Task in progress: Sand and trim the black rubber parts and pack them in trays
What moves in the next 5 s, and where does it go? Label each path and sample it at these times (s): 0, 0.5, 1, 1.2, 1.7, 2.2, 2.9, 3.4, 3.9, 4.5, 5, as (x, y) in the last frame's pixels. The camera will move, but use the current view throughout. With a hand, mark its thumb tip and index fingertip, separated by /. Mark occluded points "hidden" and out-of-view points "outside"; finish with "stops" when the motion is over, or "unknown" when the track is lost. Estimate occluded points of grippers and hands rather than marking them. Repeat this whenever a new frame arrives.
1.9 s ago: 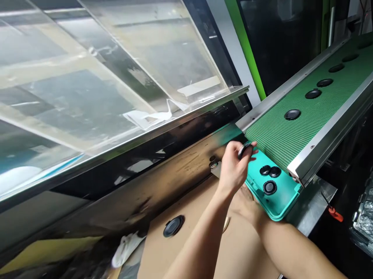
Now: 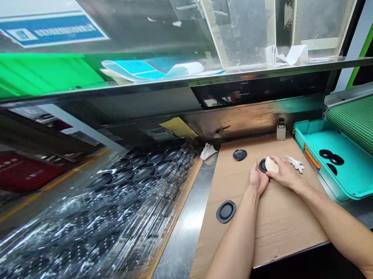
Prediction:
beige half-round sanding sponge: (272, 165) (270, 161) (269, 164) (269, 171) (276, 171) (267, 164) (272, 161) (277, 157) (281, 170) stops
small twisted white cloth: (295, 164) (295, 164) (295, 164) (295, 164) (295, 164) (295, 164) (295, 164) (295, 164) (295, 164) (270, 164) (278, 161)
left hand: (258, 159)/(266, 157) (262, 160)/(268, 157) (261, 161)/(267, 158) (260, 161)/(267, 158) (262, 161)/(270, 159) (262, 162)/(269, 158) (261, 162)/(270, 158) (262, 162)/(269, 158) (249, 163)/(259, 157) (263, 161)/(270, 158) (258, 161)/(265, 158)
right hand: (269, 171)/(268, 159) (270, 163)/(268, 159) (270, 164)/(271, 160) (270, 167)/(268, 164) (272, 169)/(271, 168) (270, 161)/(271, 159) (268, 163)/(270, 160) (273, 159)/(273, 155) (281, 158)/(281, 160) (269, 166)/(266, 166) (277, 161)/(275, 161)

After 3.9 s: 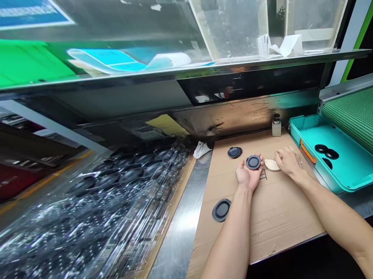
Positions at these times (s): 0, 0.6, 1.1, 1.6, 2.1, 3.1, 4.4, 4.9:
black round rubber part: (253, 162) (263, 164) (260, 162) (254, 161) (262, 164) (265, 167) (262, 160) (259, 159)
small twisted white cloth: (299, 160) (265, 160) (274, 157) (278, 150) (270, 157) (275, 155) (286, 151) (301, 163)
left hand: (244, 160)/(254, 153) (258, 158)/(265, 154) (253, 157)/(261, 154) (245, 157)/(259, 154) (251, 155)/(267, 160) (254, 154)/(269, 163) (269, 158)/(262, 153) (271, 161)/(253, 147)
right hand: (277, 154)/(277, 156) (265, 162)/(262, 163) (273, 157)/(271, 157) (279, 150)/(276, 148) (269, 156)/(267, 156) (273, 156)/(272, 158) (283, 151)/(281, 152) (273, 166)/(273, 160)

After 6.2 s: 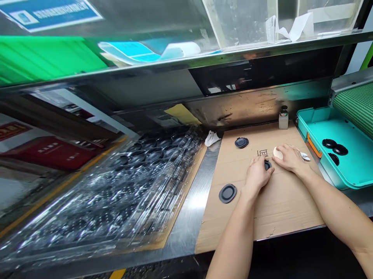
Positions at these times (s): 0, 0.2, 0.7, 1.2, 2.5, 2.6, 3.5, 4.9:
black round rubber part: (267, 165) (250, 186) (229, 193) (220, 185) hidden hidden (220, 186) (220, 186)
black round rubber part: hidden hidden hidden hidden outside (361, 112) (262, 159) (258, 156)
beige half-round sanding sponge: (277, 153) (279, 153) (279, 153) (277, 153) hidden hidden (265, 148) (262, 153)
left hand: (273, 169)/(269, 155) (254, 186)/(251, 167) (237, 195)/(230, 172) (231, 187)/(225, 166) outside (367, 113)/(356, 106) (257, 145)/(267, 148) (255, 150)/(262, 149)

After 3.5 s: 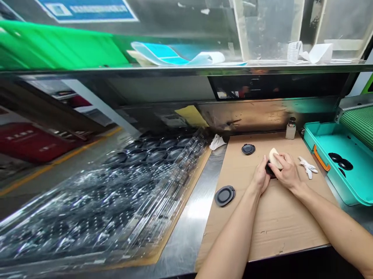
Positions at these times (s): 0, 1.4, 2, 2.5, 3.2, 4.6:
black round rubber part: (270, 169) (264, 165) (264, 164) (270, 164) (270, 167) (266, 165)
beige half-round sanding sponge: (274, 158) (272, 162) (283, 160) (274, 167) (279, 159) (287, 160)
left hand: (266, 154)/(275, 157) (262, 159)/(269, 158) (259, 156)/(266, 156) (266, 157)/(274, 158) (264, 159)/(272, 159) (259, 159)/(267, 156)
right hand: (271, 166)/(271, 156) (271, 172)/(268, 164) (281, 168)/(281, 155) (272, 166)/(274, 166) (275, 162)/(276, 159) (285, 159)/(286, 158)

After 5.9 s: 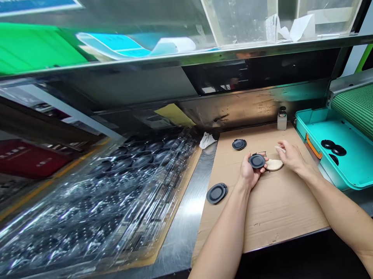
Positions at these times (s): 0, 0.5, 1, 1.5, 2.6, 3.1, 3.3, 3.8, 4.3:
black round rubber part: (257, 161) (266, 166) (268, 167) (269, 168) (252, 159) (249, 156) (250, 155) (251, 154) (260, 162)
small twisted white cloth: (281, 150) (266, 156) (276, 167) (288, 178) (296, 165) (296, 165) (296, 165) (296, 165) (255, 156)
left hand: (251, 154)/(264, 154) (260, 151)/(269, 167) (265, 151)/(272, 168) (266, 153)/(272, 170) (245, 154)/(257, 151) (242, 153)/(254, 149) (242, 153)/(253, 148) (243, 152)/(254, 147) (249, 148)/(260, 155)
right hand: (279, 149)/(277, 145) (267, 158)/(265, 158) (270, 160)/(270, 162) (272, 160)/(272, 164) (266, 177)/(250, 189) unknown

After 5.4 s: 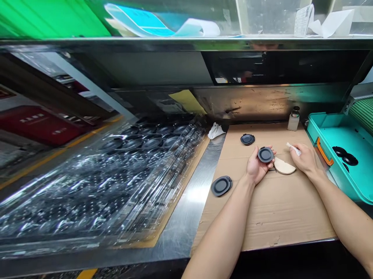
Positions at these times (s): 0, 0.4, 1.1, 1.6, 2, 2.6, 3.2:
black round rubber part: (266, 155) (271, 156) (274, 156) (279, 157) (280, 158) (260, 161) (224, 182)
small twisted white cloth: (293, 148) (284, 152) (296, 149) stops
left hand: (257, 146)/(271, 148) (264, 147)/(274, 152) (280, 158)/(268, 145) (289, 167)/(269, 145) (289, 167)/(270, 146) (265, 162)/(259, 151) (235, 182)/(227, 170)
right hand: (291, 150)/(290, 149) (282, 155)/(280, 153) (294, 149)/(294, 150) stops

